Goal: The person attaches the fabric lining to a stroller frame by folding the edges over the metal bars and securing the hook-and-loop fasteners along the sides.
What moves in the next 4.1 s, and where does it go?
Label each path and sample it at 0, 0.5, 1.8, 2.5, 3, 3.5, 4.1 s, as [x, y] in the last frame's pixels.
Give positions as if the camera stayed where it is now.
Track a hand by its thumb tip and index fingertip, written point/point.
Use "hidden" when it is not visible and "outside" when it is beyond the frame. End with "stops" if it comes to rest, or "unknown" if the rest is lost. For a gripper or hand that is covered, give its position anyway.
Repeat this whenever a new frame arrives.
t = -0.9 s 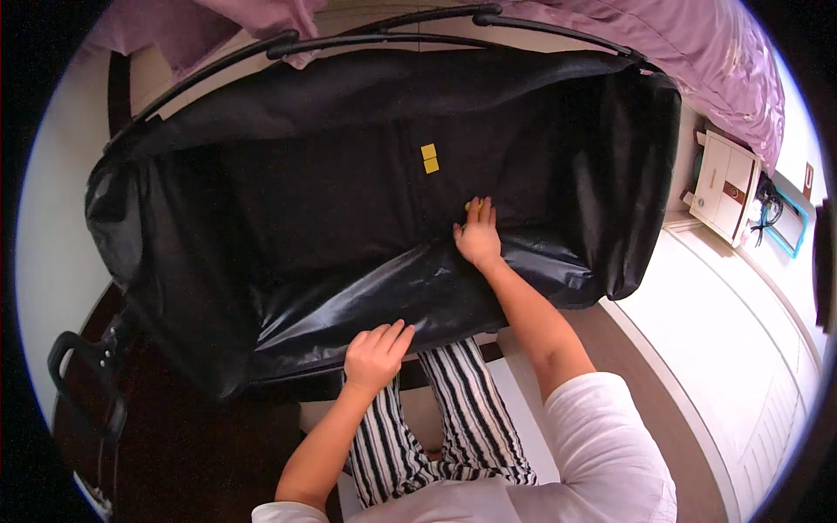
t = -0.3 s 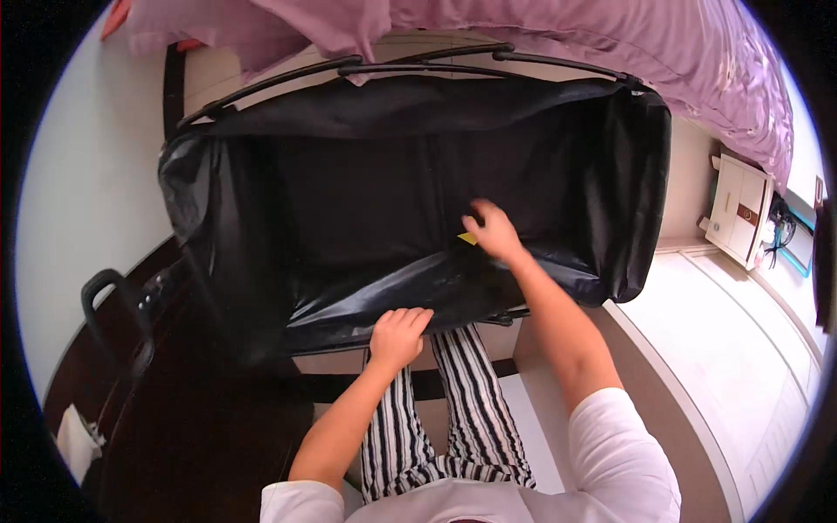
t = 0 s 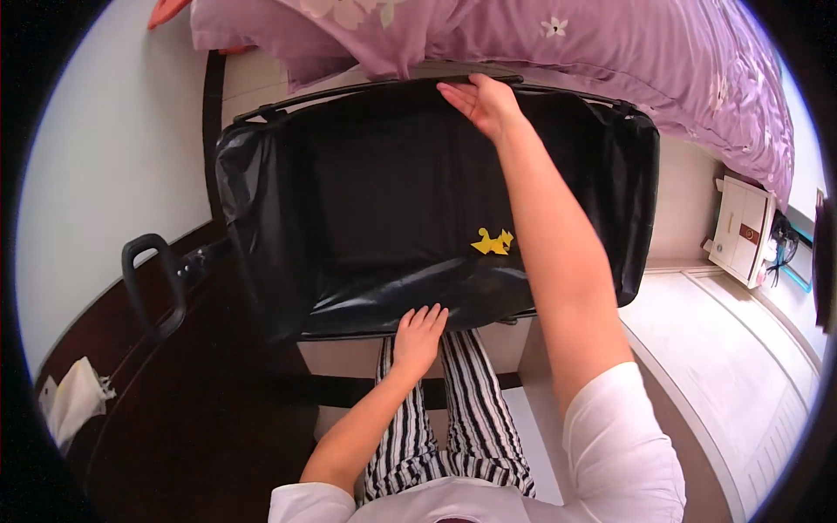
black fabric stroller lining: [432, 209] [434, 225] [467, 229] [491, 221] [490, 235] [508, 244] [494, 238]
small yellow cutout: [493, 242] [483, 249] [540, 287] stops
left hand: [429, 333]/[444, 309] [398, 334]/[399, 312] [437, 321]/[447, 306] [396, 326]/[420, 309] [503, 311]/[513, 286] [587, 293]/[576, 298] [580, 287]/[574, 286]
right hand: [469, 72]/[457, 74] [487, 252]/[489, 240] [562, 305]/[560, 302] [622, 279]/[620, 272] [611, 292]/[597, 284] [601, 279]/[593, 278] [585, 280]/[576, 275]

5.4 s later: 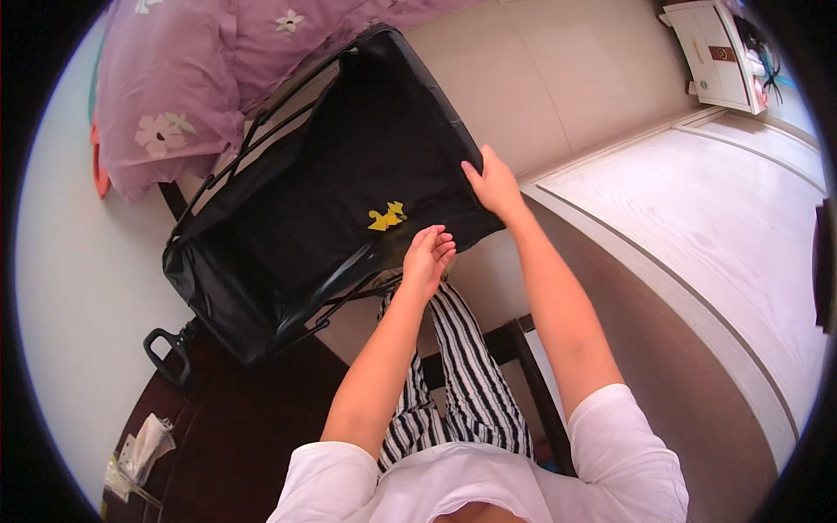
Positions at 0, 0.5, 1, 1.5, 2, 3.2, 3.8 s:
black fabric stroller lining: [337, 203] [341, 199] [332, 198] [334, 200] [329, 195] [364, 175] [380, 173]
left hand: [431, 228]/[440, 228] [412, 230]/[421, 227] [425, 127]/[431, 123] [409, 113]/[416, 111] [397, 103]/[414, 105] [342, 63]/[335, 56] [405, 25]/[389, 18]
right hand: [466, 162]/[485, 162] [504, 117]/[509, 126] [453, 201]/[446, 177] [475, 210]/[467, 185] [484, 206]/[475, 184] [485, 174]/[495, 169] [505, 170]/[512, 171]

